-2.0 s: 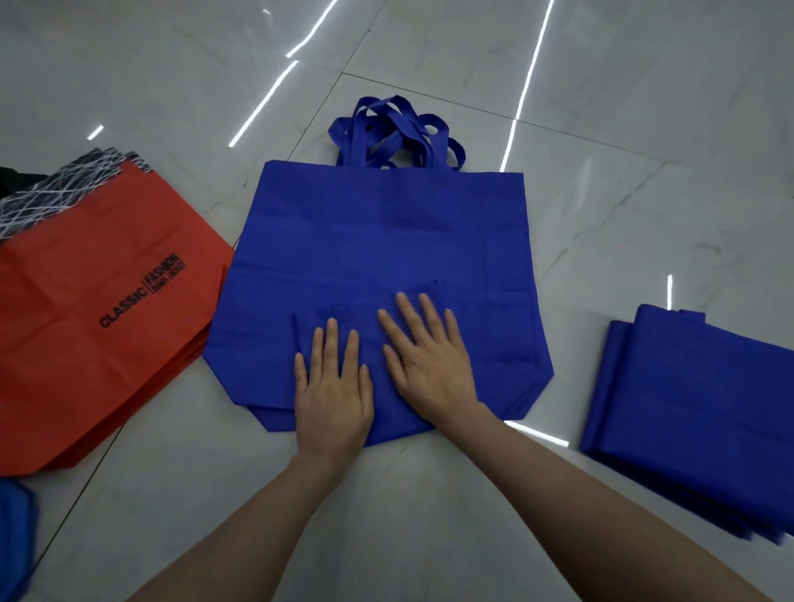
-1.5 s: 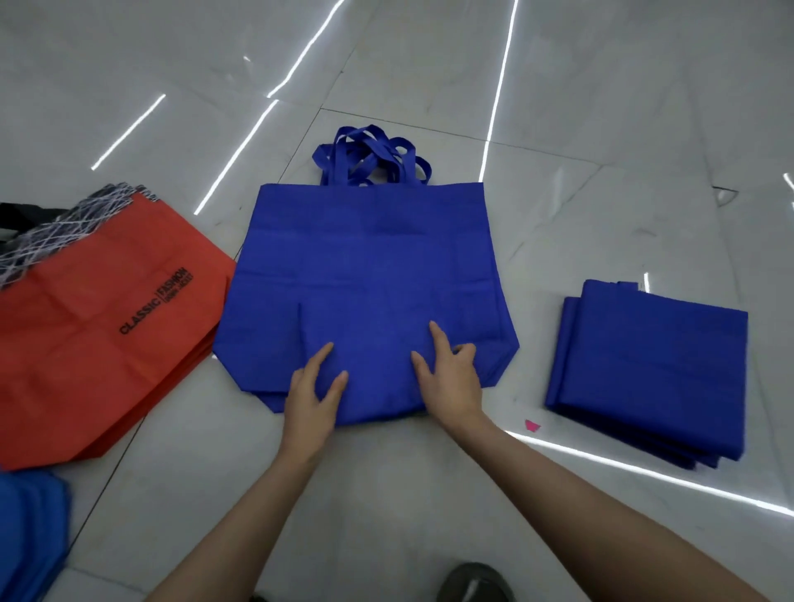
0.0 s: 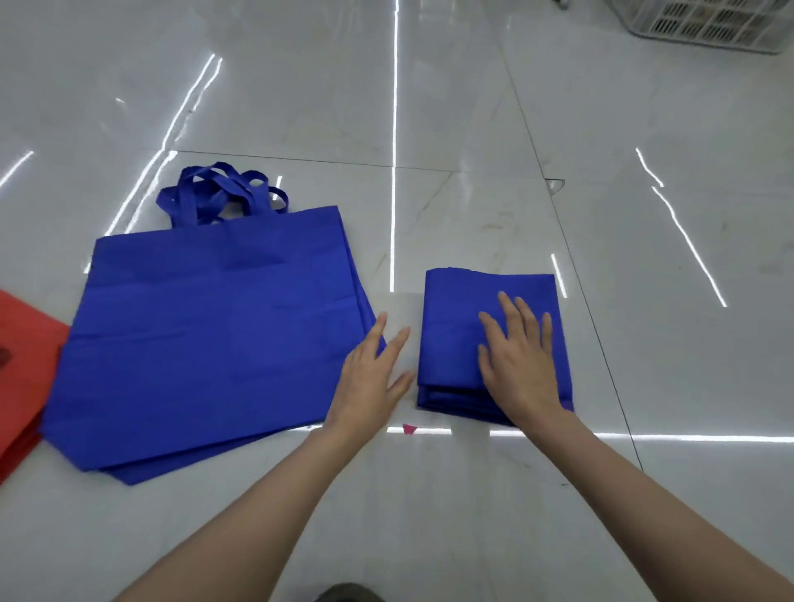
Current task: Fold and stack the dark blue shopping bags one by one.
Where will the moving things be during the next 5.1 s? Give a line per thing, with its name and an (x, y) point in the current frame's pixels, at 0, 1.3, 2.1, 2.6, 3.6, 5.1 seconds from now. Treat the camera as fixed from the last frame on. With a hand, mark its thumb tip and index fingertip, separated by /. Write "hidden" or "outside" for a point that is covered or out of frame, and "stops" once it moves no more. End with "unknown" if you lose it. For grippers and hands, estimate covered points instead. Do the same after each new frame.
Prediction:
dark blue shopping bag: (489, 330) (514, 322) stops
dark blue shopping bag: (213, 335) (212, 334) (251, 364) (266, 367) (264, 364) (276, 406)
left hand: (412, 366)/(404, 322) (13, 389)/(12, 410) (101, 428)/(74, 433) (148, 411)/(142, 386) (158, 392)/(136, 381) (216, 354)/(207, 369)
right hand: (487, 354)/(490, 323) (343, 367)/(345, 352) (362, 302)/(381, 312) (161, 408)/(170, 383) (276, 309)/(290, 285) (323, 381)/(284, 374)

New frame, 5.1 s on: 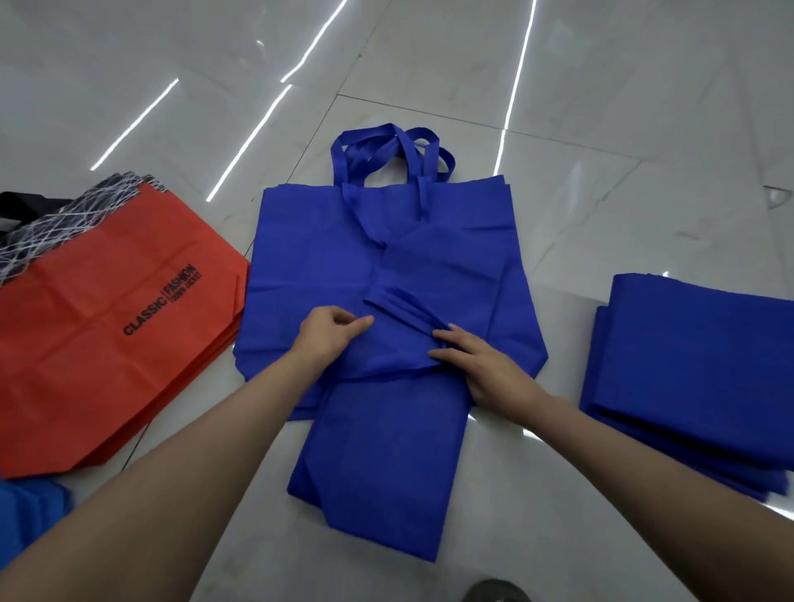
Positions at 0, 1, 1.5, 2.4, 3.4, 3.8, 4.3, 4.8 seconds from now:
dark blue shopping bag: (409, 379) (379, 393) (394, 317) (382, 327) (361, 355) (365, 352) (380, 358) (552, 321)
left hand: (372, 316)/(359, 328) (296, 406)/(335, 357) (350, 331)/(314, 369) (356, 359)/(349, 328) (350, 362)/(325, 338) (349, 361)/(322, 336) (355, 380)/(333, 354) (500, 338)/(472, 293)
right hand: (470, 369)/(430, 351) (418, 411)/(403, 368) (440, 345)/(437, 349) (363, 345)/(363, 313) (390, 332)/(385, 289) (396, 328)/(402, 296) (443, 350)/(455, 322) (613, 352)/(635, 310)

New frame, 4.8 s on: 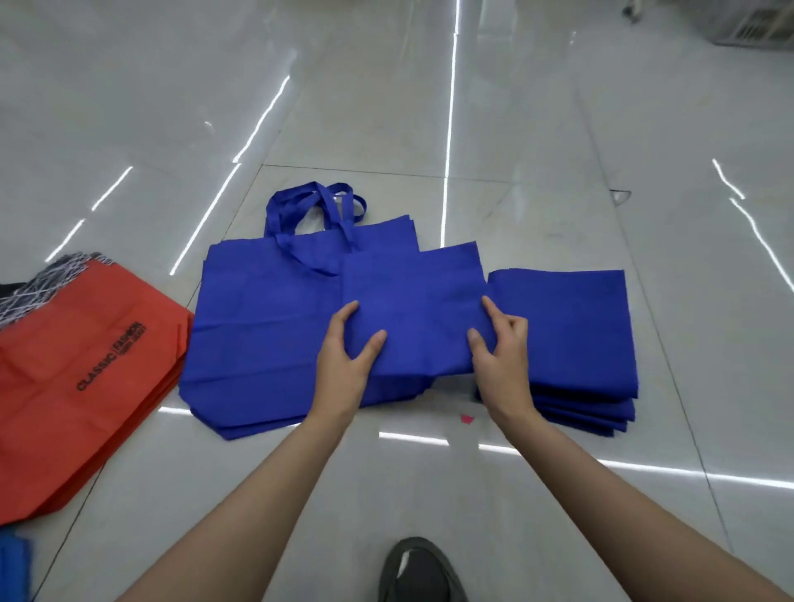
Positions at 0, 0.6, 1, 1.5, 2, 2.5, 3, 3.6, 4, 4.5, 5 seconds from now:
dark blue shopping bag: (416, 310) (557, 333) (552, 331) (546, 330) (547, 334) (550, 351) (562, 338) stops
dark blue shopping bag: (292, 325) (292, 325) (292, 325) (292, 325) (292, 325) (292, 325) (292, 325) (292, 325) (313, 319) (295, 345) (309, 382)
left hand: (381, 331)/(358, 301) (531, 343)/(507, 304) (520, 320)/(489, 316) (524, 326)/(474, 297) (509, 398)/(515, 322) (491, 390)/(510, 329) (456, 403)/(446, 345) (281, 437)/(261, 387) (211, 422)/(216, 391) (159, 423)/(161, 427) (187, 520)/(216, 423)
right hand: (473, 328)/(485, 295) (617, 345)/(629, 354) (610, 344)/(600, 354) (608, 345)/(626, 339) (536, 291)/(546, 270) (532, 300)/(541, 302) (508, 335)/(500, 317) (387, 390)/(382, 374) (402, 364)/(394, 370) (403, 377)/(414, 383) (320, 344)/(308, 330)

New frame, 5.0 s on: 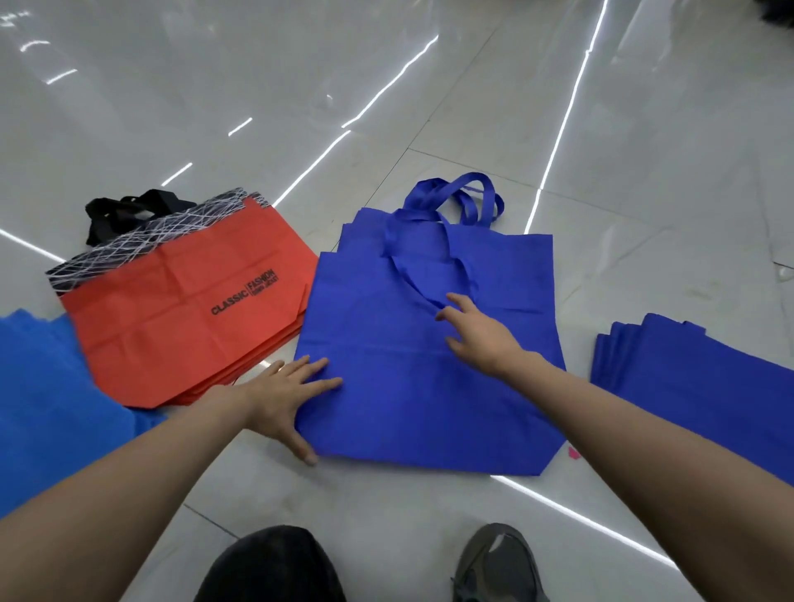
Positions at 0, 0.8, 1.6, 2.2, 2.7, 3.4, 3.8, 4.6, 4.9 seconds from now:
dark blue shopping bag: (428, 366) (432, 364) (422, 364) (423, 344) (425, 330) (433, 340) (436, 346) (427, 355) (424, 363)
left hand: (320, 456)/(337, 376) (390, 331)/(386, 304) (353, 433)/(355, 378) (305, 382)/(309, 376) (326, 309)/(305, 328) (326, 344)/(302, 325) (354, 353)/(342, 329) (363, 321)/(350, 297) (368, 332)/(360, 304)
right hand: (450, 334)/(439, 317) (435, 211)/(427, 193) (410, 470)/(417, 432) (439, 423)/(439, 383) (546, 351)/(537, 372) (465, 318)/(479, 295) (390, 344)/(388, 324) (447, 283)/(476, 272) (439, 262)/(453, 251)

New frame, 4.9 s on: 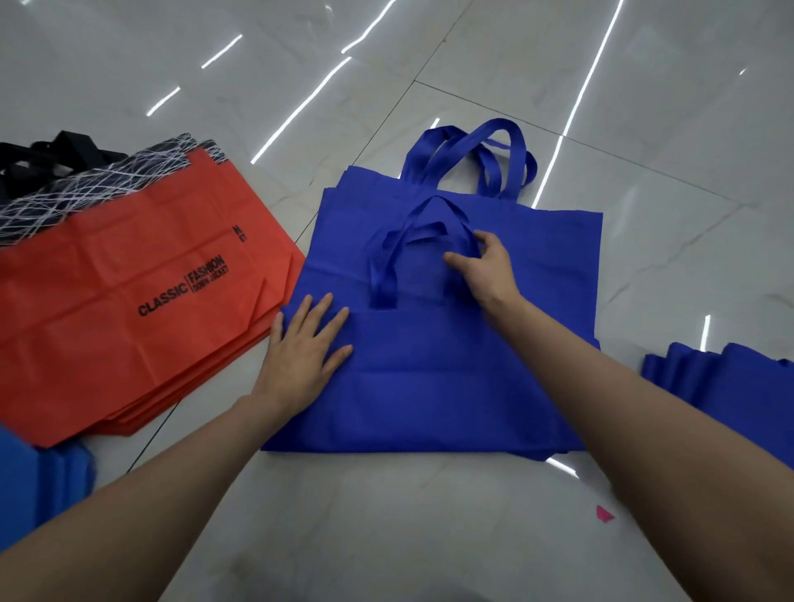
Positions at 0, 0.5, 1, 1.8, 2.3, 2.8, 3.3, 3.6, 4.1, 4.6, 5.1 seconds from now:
dark blue shopping bag: (422, 376) (443, 378) (435, 414) (457, 411) (501, 347) (473, 352) (468, 356) (441, 354) (426, 353) (447, 383) (613, 418)
left hand: (350, 342)/(343, 302) (359, 360)/(336, 318) (328, 374)/(380, 336) (345, 418)/(392, 384) (431, 346)/(392, 371) (405, 349)/(385, 334) (406, 369)/(385, 349) (377, 327)/(364, 294) (414, 358)/(384, 329) (397, 351)/(377, 315) (508, 335)/(499, 280)
right hand: (447, 252)/(467, 234) (478, 400)/(453, 377) (485, 446)/(466, 386) (489, 452)/(478, 409) (543, 363)/(534, 406) (453, 368)/(466, 330) (472, 393)/(480, 356) (461, 327)/(475, 289) (437, 347)/(430, 314) (489, 363)/(491, 334) (675, 410)/(714, 369)

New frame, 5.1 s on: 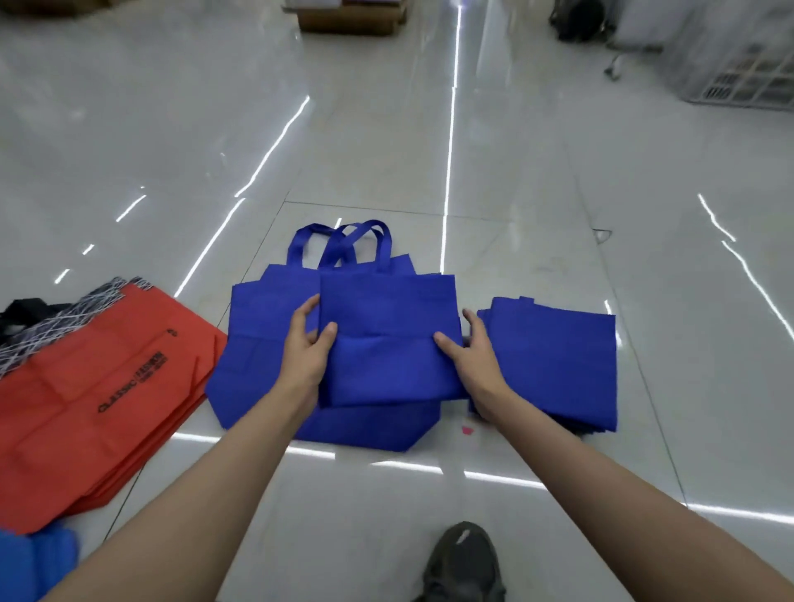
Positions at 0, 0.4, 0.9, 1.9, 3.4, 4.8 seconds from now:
dark blue shopping bag: (391, 339) (542, 337) (530, 372) (567, 351) stops
dark blue shopping bag: (279, 341) (279, 341) (279, 341) (338, 353) (336, 391) (336, 429)
left hand: (333, 318)/(322, 293) (501, 330)/(486, 291) (508, 382)/(494, 345) (308, 447)/(293, 414) (205, 395)/(190, 424) (269, 431)/(253, 405)
right hand: (437, 332)/(461, 308) (595, 338)/(629, 311) (546, 375)/(548, 351) (364, 446)/(365, 421) (420, 336)/(443, 307) (370, 413)/(369, 385)

